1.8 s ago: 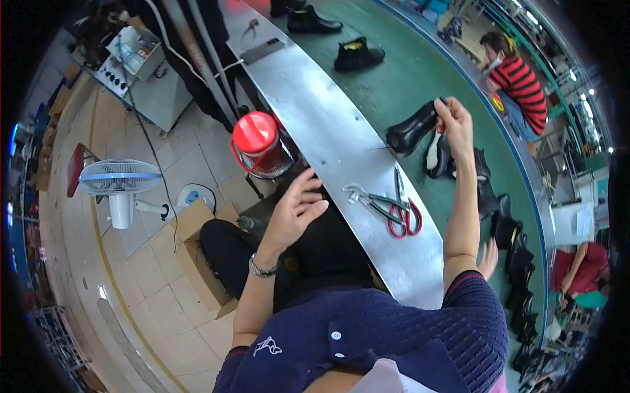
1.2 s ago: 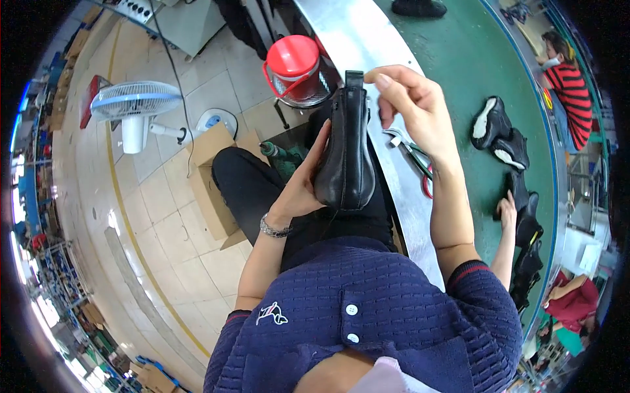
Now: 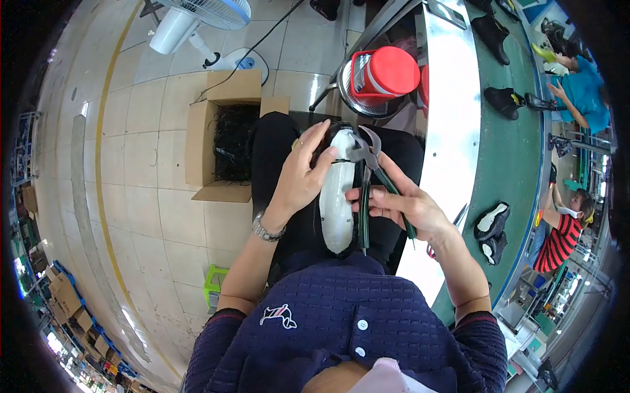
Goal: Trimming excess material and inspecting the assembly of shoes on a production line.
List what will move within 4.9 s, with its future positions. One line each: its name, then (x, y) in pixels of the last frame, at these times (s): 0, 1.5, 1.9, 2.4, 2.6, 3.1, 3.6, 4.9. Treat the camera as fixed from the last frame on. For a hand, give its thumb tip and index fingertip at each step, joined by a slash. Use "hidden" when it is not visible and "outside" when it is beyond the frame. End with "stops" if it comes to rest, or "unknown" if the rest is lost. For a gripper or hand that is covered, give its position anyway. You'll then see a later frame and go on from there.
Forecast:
green-handled lasting pliers: (372, 175) (376, 127) (375, 126) (447, 190) (440, 199) (440, 199) (440, 199) (441, 205)
red-handled scissors: (443, 239) (443, 239) (443, 239) (443, 239) (443, 239) (445, 232) (369, 229) (448, 223)
left hand: (338, 152)/(327, 125) (326, 149)/(338, 136) (327, 144)/(318, 126) (313, 154)/(352, 134) (310, 152)/(349, 139) (315, 160)/(305, 126) (334, 191)/(312, 155) (308, 183)/(292, 148)
right hand: (376, 192)/(374, 151) (370, 161)/(374, 108) (367, 159)/(379, 109) (434, 199)/(457, 187) (438, 219)/(452, 211) (432, 246)/(432, 236) (371, 234)/(362, 252) (444, 194)/(445, 189)

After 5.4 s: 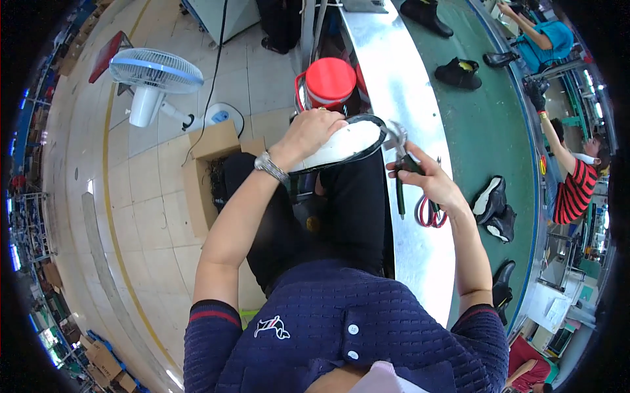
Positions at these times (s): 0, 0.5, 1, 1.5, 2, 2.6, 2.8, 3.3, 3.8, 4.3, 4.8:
black leather ankle boot with white insole: (335, 145) (328, 150) (334, 143) (334, 140) (328, 143) (328, 145) (329, 138) (318, 141) (315, 162) (278, 197) (292, 195)
green-handled lasting pliers: (402, 162) (376, 158) (378, 111) (377, 112) (355, 115) (338, 112) (328, 130) (312, 134) (348, 129) (278, 203) (282, 212)
left hand: (345, 129)/(341, 119) (341, 169)/(331, 117) (340, 165)/(337, 131) (341, 161)/(335, 128) (338, 157)/(332, 130) (319, 160)/(312, 127) (319, 157)/(312, 132) (303, 161)/(294, 136) (305, 192)/(280, 141) (252, 204)/(254, 202) (275, 215)/(274, 197)
right hand: (401, 172)/(402, 142) (366, 165)/(360, 135) (370, 144)/(369, 111) (369, 129)/(370, 104) (360, 136)/(357, 103) (350, 142)/(344, 104) (346, 147)/(338, 108) (333, 152)/(323, 113) (359, 146)/(353, 117) (315, 215)/(293, 185) (316, 222)/(283, 200)

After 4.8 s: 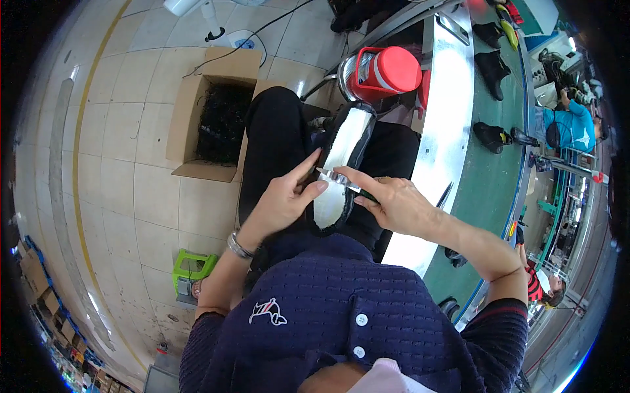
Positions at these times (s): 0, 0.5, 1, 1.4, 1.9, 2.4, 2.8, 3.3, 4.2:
green-handled lasting pliers: (349, 184) (355, 175) (360, 122) (353, 143) (342, 163) (345, 204) (342, 185) (335, 180) (320, 234)
left hand: (321, 179)/(319, 158) (341, 153)/(333, 127) (341, 157)/(334, 128) (341, 162)/(330, 133) (340, 191)/(328, 134) (313, 169)/(325, 149) (336, 192)/(322, 147) (327, 189)/(316, 152) (338, 226)/(336, 209)
right hand: (362, 203)/(341, 169) (376, 198)/(359, 165) (373, 145)/(362, 103) (368, 161)/(353, 123) (359, 184)/(346, 141) (375, 207)/(335, 198) (361, 205)/(335, 169) (352, 200)/(332, 164) (350, 231)/(311, 221)

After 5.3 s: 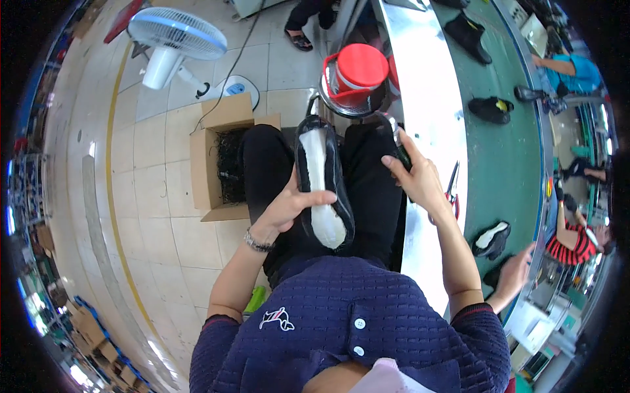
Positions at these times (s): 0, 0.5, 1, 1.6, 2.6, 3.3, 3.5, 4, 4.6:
black leather ankle boot with white insole: (323, 182) (374, 160) (416, 152) (501, 219) stops
black leather ankle boot with white insole: (490, 109) (490, 109) (490, 109) (490, 109) (391, 185) (350, 155) (314, 151) (292, 180) (319, 188)
green-handled lasting pliers: (399, 142) (432, 173) (440, 184) (440, 184) (440, 184) (440, 184) (440, 181) (426, 169) (375, 184)
left hand: (335, 201)/(318, 156) (376, 212)/(369, 128) (432, 204)/(438, 158) (377, 198)/(382, 179) (392, 227)/(408, 158) (340, 198)/(345, 172) (298, 175)/(295, 161) (264, 166)/(272, 165) (315, 160)/(302, 139)
right hand: (387, 161)/(398, 131) (429, 192)/(439, 171) (442, 213)/(463, 180) (493, 152)/(503, 149) (461, 148)/(455, 151) (435, 185)/(435, 179) (433, 199)/(436, 195) (423, 190)/(436, 178) (380, 199)/(373, 173)

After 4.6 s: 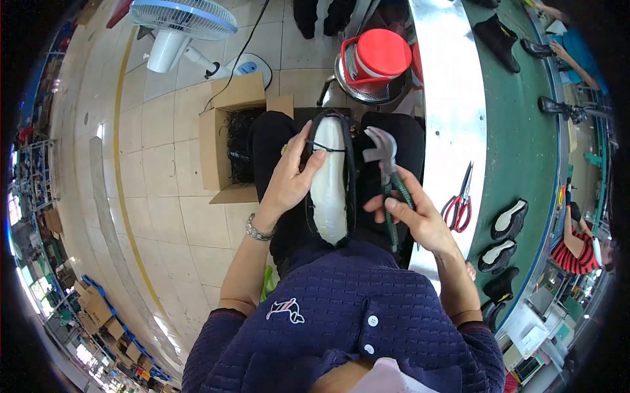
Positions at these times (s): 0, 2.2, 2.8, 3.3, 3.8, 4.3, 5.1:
black leather ankle boot with white insole: (330, 179) (331, 182) (333, 181) (333, 184) (336, 179) (336, 179) (393, 122)
green-handled lasting pliers: (389, 182) (444, 149) (444, 162) (444, 162) (444, 162) (444, 162) (455, 168)
red-handled scissors: (460, 203) (460, 203) (456, 210) (373, 225) (399, 201) (466, 188) (467, 191)
left hand: (326, 152)/(314, 128) (297, 137)/(320, 114) (305, 146)/(308, 118) (321, 149)/(318, 147) (298, 142)/(303, 141) (192, 117)/(193, 114) (395, 116)/(393, 90)
right hand: (393, 199)/(387, 170) (425, 162)/(446, 143) (453, 206)/(452, 203) (388, 237)/(361, 242) (385, 206)/(391, 216) (455, 193)/(467, 191) (458, 162)/(456, 152)

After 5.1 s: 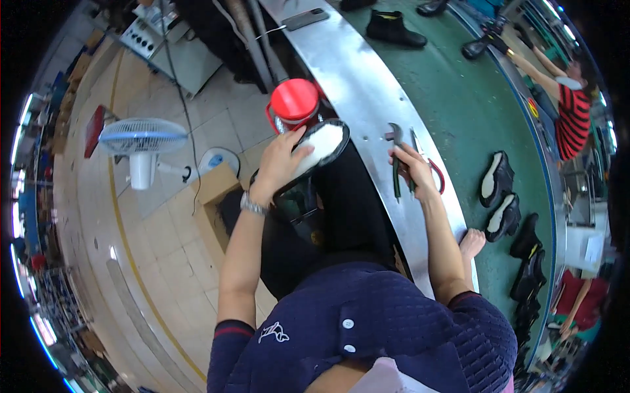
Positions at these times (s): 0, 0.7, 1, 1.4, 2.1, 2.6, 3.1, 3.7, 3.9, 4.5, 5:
black leather ankle boot with white insole: (310, 155) (299, 168) (299, 165) (307, 171) (300, 168) (301, 165) (298, 162) (293, 160) (293, 161) (291, 164) (284, 180)
green-handled lasting pliers: (397, 157) (339, 152) (342, 153) (334, 168) (325, 123) (331, 141) (309, 147) (289, 154) (285, 137) (277, 154) (289, 144)
left hand: (311, 149)/(302, 130) (293, 155)/(295, 135) (299, 139)/(298, 126) (318, 189)/(301, 145) (319, 180)/(305, 152) (319, 175)/(303, 149) (321, 172)/(305, 151) (295, 177)/(283, 157) (299, 175)/(284, 159) (286, 190)/(265, 167) (284, 199)/(255, 159)
right hand: (397, 151)/(395, 143) (341, 164)/(324, 149) (339, 165)/(324, 147) (339, 184)/(330, 155) (332, 149)/(326, 116) (334, 152)/(328, 121) (328, 158)/(314, 129) (316, 163)/(294, 130) (308, 162)/(286, 128) (297, 168)/(281, 133) (313, 158)/(296, 133)

